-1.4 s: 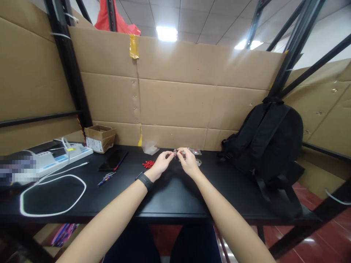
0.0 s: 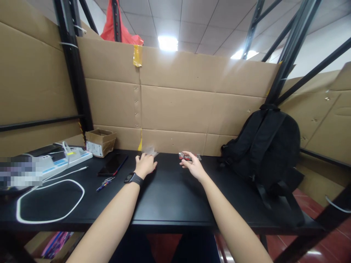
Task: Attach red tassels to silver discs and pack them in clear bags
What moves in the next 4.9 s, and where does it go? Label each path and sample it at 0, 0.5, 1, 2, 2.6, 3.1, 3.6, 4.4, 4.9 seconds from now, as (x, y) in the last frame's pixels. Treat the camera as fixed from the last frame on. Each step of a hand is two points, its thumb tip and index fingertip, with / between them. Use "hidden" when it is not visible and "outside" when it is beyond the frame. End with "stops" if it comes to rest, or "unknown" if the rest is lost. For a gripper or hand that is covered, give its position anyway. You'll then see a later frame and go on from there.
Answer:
silver disc pair with red tassels: (185, 157) (187, 158) (191, 157) (194, 157) (188, 172) (186, 173) (180, 170) (177, 170) (175, 167)
small clear plastic bag: hidden (157, 154) (154, 155) (177, 167) (177, 167) (177, 167) (175, 165) stops
left hand: (156, 162)/(156, 160) (154, 154)/(158, 149) (152, 155)/(153, 152) (179, 174)/(180, 172) (180, 178)/(182, 176) (176, 174)/(178, 175) (174, 173)/(179, 169) (170, 171)/(180, 165) (171, 171)/(173, 162)
right hand: (182, 160)/(182, 153) (184, 159)/(185, 152) (186, 160)/(187, 152) (189, 160)/(190, 152) (185, 178)/(185, 173) (186, 177)/(185, 174) (180, 175)/(180, 171) (178, 175)/(178, 173) (177, 171)/(178, 172)

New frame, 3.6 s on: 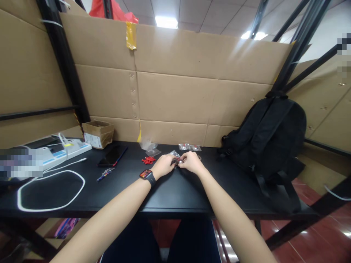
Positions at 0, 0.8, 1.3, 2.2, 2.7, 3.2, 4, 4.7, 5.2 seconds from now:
silver disc pair with red tassels: (180, 161) (177, 161) (176, 158) (172, 159) hidden hidden hidden hidden hidden
left hand: (174, 164)/(179, 160) (170, 162)/(180, 156) (171, 162)/(173, 153) (172, 163)/(176, 156) (172, 165)/(175, 157) (171, 164)/(170, 159) (168, 161)/(170, 154) (170, 159)/(171, 158) (168, 155)/(168, 156)
right hand: (180, 165)/(180, 162) (178, 166)/(178, 164) (177, 162)/(179, 162) (176, 159)/(176, 158) (174, 158)/(176, 152) (175, 158)/(174, 150) (184, 156)/(176, 152) (179, 158)/(177, 155) (180, 154)/(178, 156)

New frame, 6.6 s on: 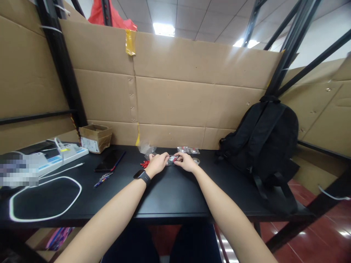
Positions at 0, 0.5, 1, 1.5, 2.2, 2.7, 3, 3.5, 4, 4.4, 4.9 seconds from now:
small clear plastic bag: (172, 159) (171, 161) (166, 150) (170, 150) stops
small clear plastic bag: (151, 156) (151, 156) (151, 156) (153, 154) (163, 154) stops
silver disc: hidden hidden hidden hidden (197, 156) (196, 157) (196, 157) (187, 152) (172, 151) (171, 154) (171, 155)
red tassel: hidden hidden hidden hidden hidden hidden hidden (160, 153) (167, 152) stops
left hand: (169, 157)/(169, 159) (168, 157)/(166, 155) (145, 146)/(145, 145) (146, 148)/(148, 144) (152, 157)/(154, 156) (153, 164)/(153, 164) (153, 164)/(153, 164) (164, 155)/(163, 154) (169, 153)/(169, 152) (170, 155)/(171, 156) (170, 155)/(169, 156)
right hand: (175, 163)/(174, 157) (174, 163)/(173, 156) (171, 151)/(169, 150) (177, 150)/(175, 145) (193, 163)/(193, 156) (194, 164)/(193, 158) (195, 163)/(193, 157) (183, 157)/(183, 148) (170, 156)/(171, 147) (170, 160)/(172, 151) (171, 156)/(170, 155)

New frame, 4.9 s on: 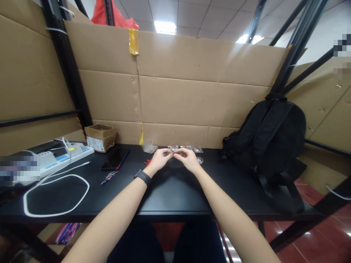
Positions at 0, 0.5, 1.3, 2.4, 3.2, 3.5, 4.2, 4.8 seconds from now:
silver disc: (175, 153) (175, 154) (173, 164) (176, 168) stops
silver disc: hidden hidden hidden (200, 156) (196, 152) (179, 153) stops
red tassel: (173, 153) (174, 153) (174, 159) (178, 164) stops
left hand: (174, 154)/(173, 155) (175, 154)/(175, 157) (175, 161)/(175, 163) (158, 164)/(157, 164) (174, 155)/(172, 155) (177, 155)/(176, 153) stops
right hand: (175, 155)/(174, 153) (177, 154)/(176, 156) (184, 157)/(179, 157) (198, 160)/(196, 155) (191, 156)/(192, 150) (178, 158)/(179, 148) (175, 159)/(177, 151) (178, 155)/(177, 155)

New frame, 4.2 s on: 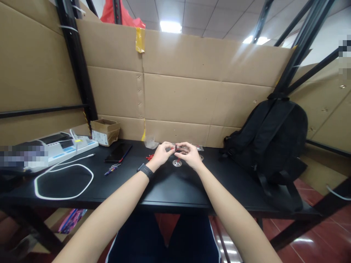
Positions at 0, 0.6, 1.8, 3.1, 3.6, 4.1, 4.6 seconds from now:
silver disc: (177, 163) (177, 163) (177, 163) (179, 150) (179, 151) (179, 149) (199, 145)
silver disc: (179, 149) (178, 147) (171, 157) (174, 150) (176, 151) (177, 149) (199, 145)
left hand: (176, 150)/(176, 150) (178, 149)/(179, 150) (173, 155)/(172, 155) (174, 147)/(173, 148) (176, 150)/(175, 150) (176, 150)/(176, 150) (168, 153)/(170, 149)
right hand: (176, 154)/(178, 147) (179, 151)/(178, 150) (180, 154)/(178, 153) (178, 148)/(178, 150) (178, 148)/(180, 150) (179, 149)/(178, 145) (192, 146)/(195, 140)

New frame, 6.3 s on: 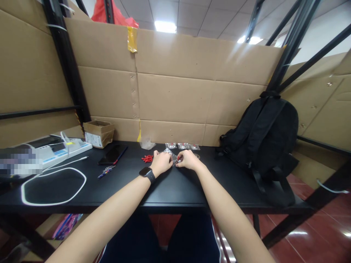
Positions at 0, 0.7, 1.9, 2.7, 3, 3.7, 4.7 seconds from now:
left hand: (172, 161)/(171, 162) (170, 156)/(169, 158) (170, 156)/(171, 156) (166, 161)/(168, 157) (167, 157)/(166, 158) (169, 157)/(170, 158) (174, 161)/(176, 152)
right hand: (177, 166)/(178, 161) (172, 162)/(174, 157) (173, 157)/(175, 149) (180, 162)/(178, 155) (177, 158)/(177, 158) (179, 161)/(173, 158) (177, 160)/(176, 152)

